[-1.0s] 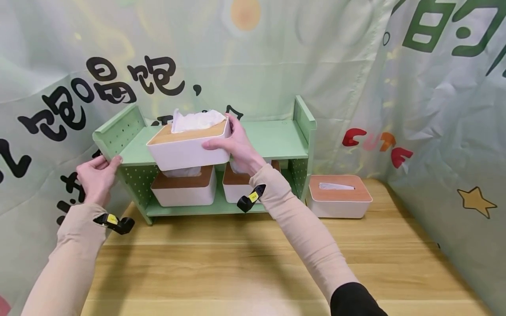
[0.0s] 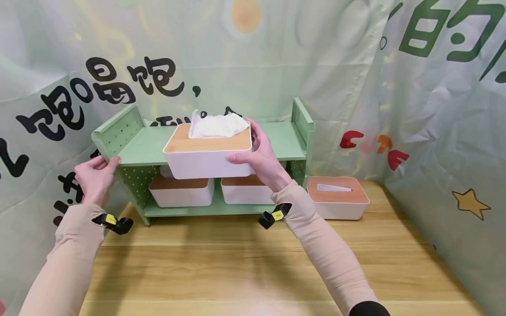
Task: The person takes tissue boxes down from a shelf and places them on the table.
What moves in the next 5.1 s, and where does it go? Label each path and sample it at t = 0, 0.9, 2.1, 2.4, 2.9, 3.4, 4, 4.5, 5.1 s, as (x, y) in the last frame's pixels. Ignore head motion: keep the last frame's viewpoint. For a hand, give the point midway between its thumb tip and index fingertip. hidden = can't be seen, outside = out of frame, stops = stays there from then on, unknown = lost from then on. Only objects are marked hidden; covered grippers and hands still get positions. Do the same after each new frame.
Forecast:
white tissue box with light bamboo lid: (209, 151) (230, 169) (273, 201) (282, 207) (294, 214) (306, 219) (322, 226) (330, 232) (336, 236)
right hand: (239, 135) (260, 155) (299, 190) (306, 197) (316, 206) (328, 213) (347, 221) (356, 226) (361, 229)

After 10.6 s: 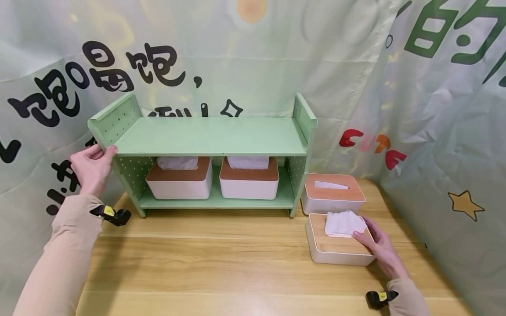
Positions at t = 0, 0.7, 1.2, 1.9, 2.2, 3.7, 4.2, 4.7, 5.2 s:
right hand: (365, 226) (365, 223) (356, 222) (338, 216) (331, 216) (297, 211) (291, 206) (285, 199) (280, 191)

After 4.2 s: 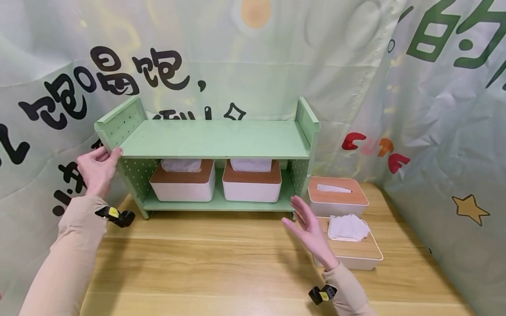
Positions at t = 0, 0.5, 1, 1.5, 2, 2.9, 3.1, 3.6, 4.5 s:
right hand: (293, 209) (287, 202) (283, 193) (281, 186) (278, 179) (275, 173) stops

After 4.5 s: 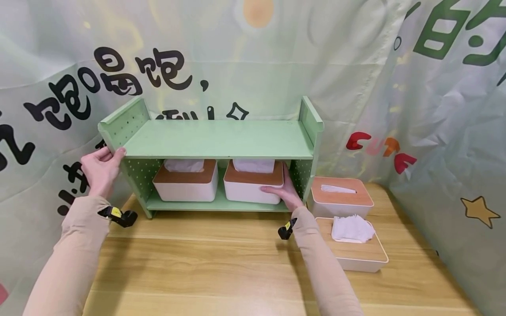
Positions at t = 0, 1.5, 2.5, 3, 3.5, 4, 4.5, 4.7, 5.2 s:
white tissue box with reddish wooden lid: (254, 182) (252, 183) (251, 183) (251, 184) (251, 187) (250, 190) (251, 194) (252, 195) (255, 200)
right hand: (278, 173) (277, 175) (276, 176) (277, 177) (278, 181) (277, 184) (279, 187) (280, 189) (283, 194)

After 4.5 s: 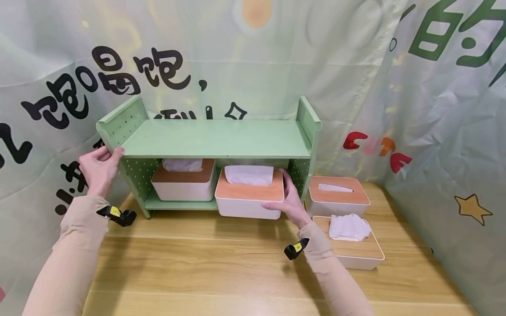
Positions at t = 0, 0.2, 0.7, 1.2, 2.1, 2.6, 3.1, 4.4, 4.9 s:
white tissue box with reddish wooden lid: (250, 193) (250, 194) (254, 199) (256, 205) (259, 218) (260, 224) (262, 228) (262, 235) (263, 235)
right hand: (277, 186) (278, 188) (281, 193) (284, 199) (286, 213) (288, 219) (290, 223) (289, 229) (290, 229)

